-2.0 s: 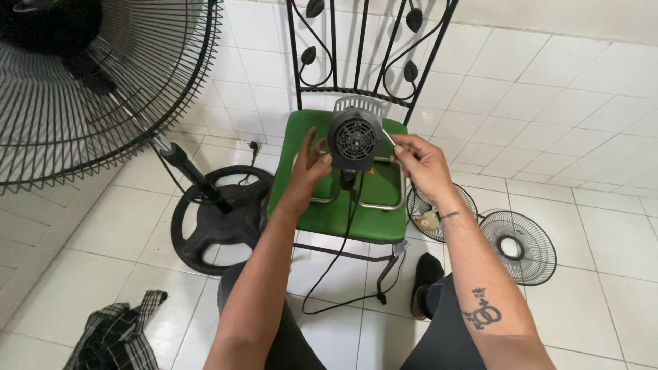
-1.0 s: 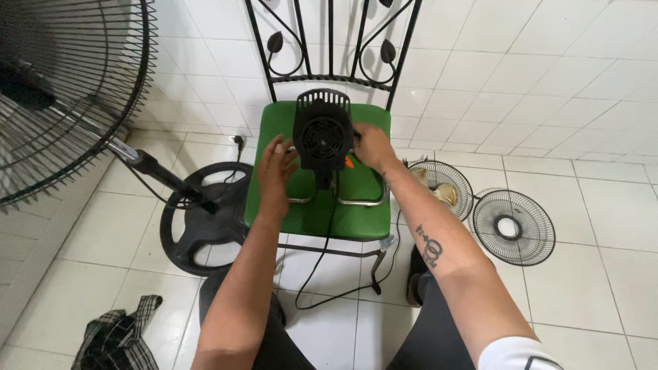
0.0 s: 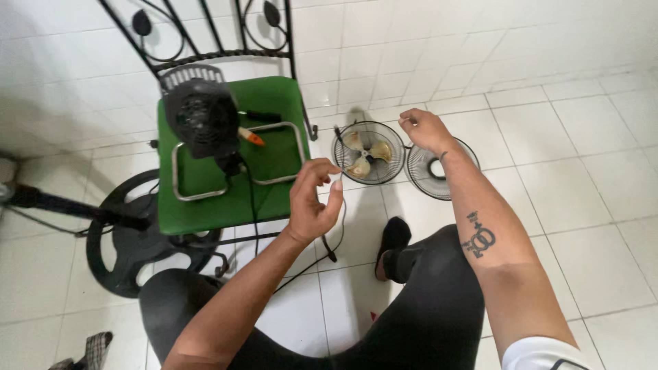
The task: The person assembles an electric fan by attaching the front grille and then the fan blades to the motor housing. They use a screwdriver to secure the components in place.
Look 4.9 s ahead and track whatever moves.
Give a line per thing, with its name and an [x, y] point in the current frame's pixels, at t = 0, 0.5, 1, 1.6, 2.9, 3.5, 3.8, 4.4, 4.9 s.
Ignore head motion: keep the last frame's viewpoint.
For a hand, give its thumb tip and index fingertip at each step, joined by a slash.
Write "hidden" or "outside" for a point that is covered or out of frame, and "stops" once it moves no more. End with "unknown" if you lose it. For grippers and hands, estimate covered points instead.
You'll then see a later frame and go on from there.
black fan motor with metal stand: [204, 121] [204, 121] [204, 121] [204, 121] [219, 129] [204, 165] [203, 195] [212, 220] [226, 175]
black wire fan grille with open center ring: [440, 170] [440, 170] [439, 173] [441, 181] [350, 109] [351, 96] [331, 91] [313, 94] [312, 97]
left hand: [333, 185]/[331, 173] [392, 165]/[391, 162] [389, 177]/[389, 176] [396, 177]/[395, 175] [253, 153]/[219, 131] [242, 191]/[231, 183] [244, 223]/[235, 219] [249, 242]/[237, 235] [254, 202]/[218, 192]
right hand: [401, 122]/[403, 118] [461, 179]/[460, 181] [449, 199]/[447, 205] [459, 205]/[456, 209] [406, 129]/[405, 136] [402, 123]/[399, 129] [385, 120]/[382, 126] [368, 122]/[366, 129] [366, 120]/[364, 129]

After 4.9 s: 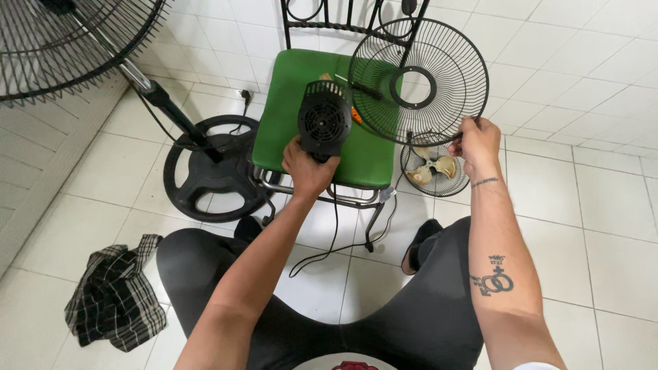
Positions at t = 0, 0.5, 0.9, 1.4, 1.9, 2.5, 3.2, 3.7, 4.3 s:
black fan motor with metal stand: [324, 123] [327, 114] [319, 111] [321, 111] [324, 105] stops
black wire fan grille with open center ring: [417, 83] [422, 84] [422, 84] [414, 78] [335, 79] [328, 98] [331, 112] [327, 104] [326, 106]
left hand: [335, 157]/[307, 137] [332, 152]/[304, 132] [332, 152]/[298, 130] [311, 146]/[276, 112] [255, 83]/[264, 72] [262, 96]/[276, 107] [270, 105]/[271, 119] [267, 114]/[256, 110] [263, 111]/[256, 102]
right hand: [466, 118]/[460, 126] [467, 124]/[463, 128] [467, 122]/[463, 128] [482, 116]/[473, 111] [420, 90]/[407, 89] [405, 98]/[394, 92] [406, 109]/[396, 96] [394, 119]/[396, 95] [394, 111]/[391, 113]

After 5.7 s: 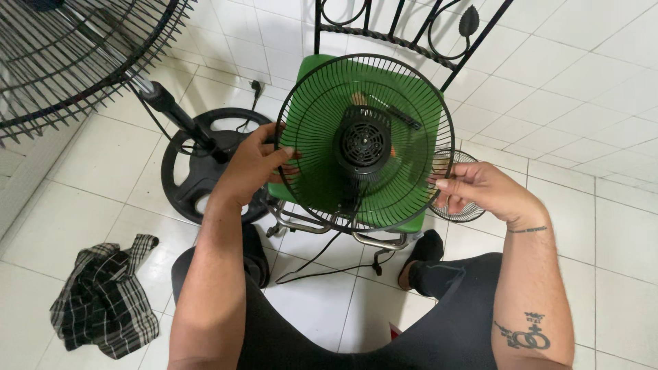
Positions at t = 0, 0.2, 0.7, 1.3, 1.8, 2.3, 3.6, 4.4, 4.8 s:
black-handled screwdriver: [399, 115] [399, 115] [399, 115] hidden hidden hidden [509, 62] [426, 142] [426, 142]
small metal screw: hidden hidden hidden hidden hidden [373, 96] [354, 123] [361, 137] [361, 137]
left hand: [291, 149]/[283, 127] [290, 148]/[287, 128] [292, 148]/[289, 128] [351, 123]/[355, 90] [344, 115]/[350, 89] [368, 104]/[367, 89] [346, 126]/[346, 120] [355, 144]/[356, 133] [357, 145]/[356, 133]
right hand: [441, 184]/[435, 187] [443, 171]/[435, 180] [448, 153]/[437, 152] [379, 89]/[379, 79] [382, 89]/[383, 81] [377, 96]/[378, 105] [512, 82]/[516, 70] [445, 155]/[446, 138] [444, 153]/[443, 137]

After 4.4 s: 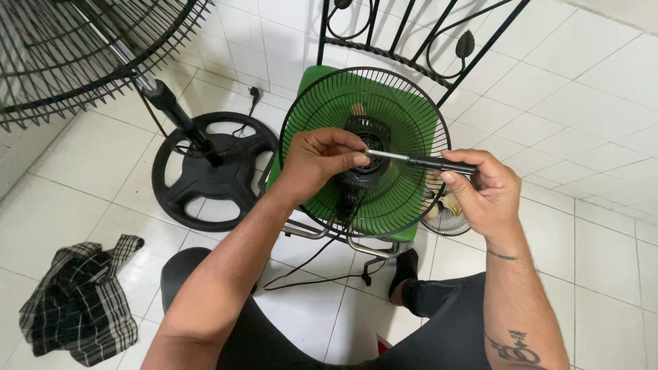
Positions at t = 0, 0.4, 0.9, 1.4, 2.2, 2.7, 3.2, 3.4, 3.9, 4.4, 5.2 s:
black-handled screwdriver: [427, 161] [426, 161] [423, 162] [427, 162] [366, 159] [365, 173] [366, 175] [361, 174] [379, 168] [368, 163] [364, 158]
left hand: [360, 159]/[361, 148] [362, 160]/[361, 148] [361, 160]/[361, 151] [364, 164]/[362, 156] [360, 177]/[361, 162] [354, 176]/[364, 161] [351, 175]/[360, 155] [352, 175]/[359, 152] [333, 162]/[329, 124] [295, 141]/[291, 115] [300, 146]/[291, 111]
right hand: [445, 174]/[446, 158] [444, 173]/[444, 157] [445, 170]/[440, 157] [444, 166]/[441, 158] [365, 168]/[370, 144] [364, 180]/[366, 164] [364, 184]/[370, 168] [362, 184]/[368, 170] [369, 179]/[381, 160] [363, 175]/[379, 155] [367, 175]/[385, 163]

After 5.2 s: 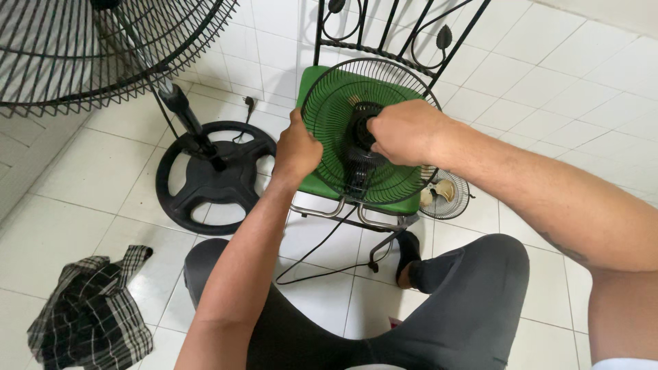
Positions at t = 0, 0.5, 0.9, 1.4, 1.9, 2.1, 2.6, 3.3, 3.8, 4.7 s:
right hand: [376, 151]/[390, 140] [394, 138]/[389, 131] [387, 149]/[384, 138] [390, 144]/[384, 134] [381, 150]/[387, 123] [393, 136]/[396, 132] [379, 145]/[400, 143] [389, 139]/[384, 131] [387, 155]/[395, 137] [385, 149]/[388, 143]

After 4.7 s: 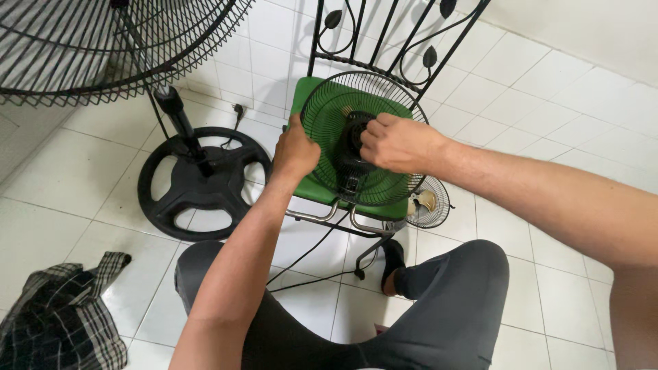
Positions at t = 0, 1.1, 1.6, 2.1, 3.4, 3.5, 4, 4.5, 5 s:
black wire fan grille with open center ring: [364, 139] [366, 146] [366, 146] [370, 145] [368, 155] [370, 150] [365, 132] [363, 139] [362, 140]
black-handled screwdriver: [365, 151] [441, 99] [422, 110] [423, 117] [439, 117] [441, 114] [390, 150] [387, 150] [373, 146]
left hand: [306, 141]/[299, 115] [325, 119]/[320, 89] [345, 123]/[349, 95] [332, 115]/[337, 93] [315, 121]/[317, 108] [319, 114]/[316, 95] [357, 148]/[367, 131] [354, 161]/[366, 154] [351, 159]/[365, 152]
right hand: [380, 154]/[383, 149] [440, 101]/[446, 96] [431, 105]/[427, 105] [436, 111]/[429, 117] [448, 118]/[448, 118] [449, 119]/[449, 117] [391, 158]/[399, 137] [384, 156]/[393, 138] [373, 155]/[374, 136]

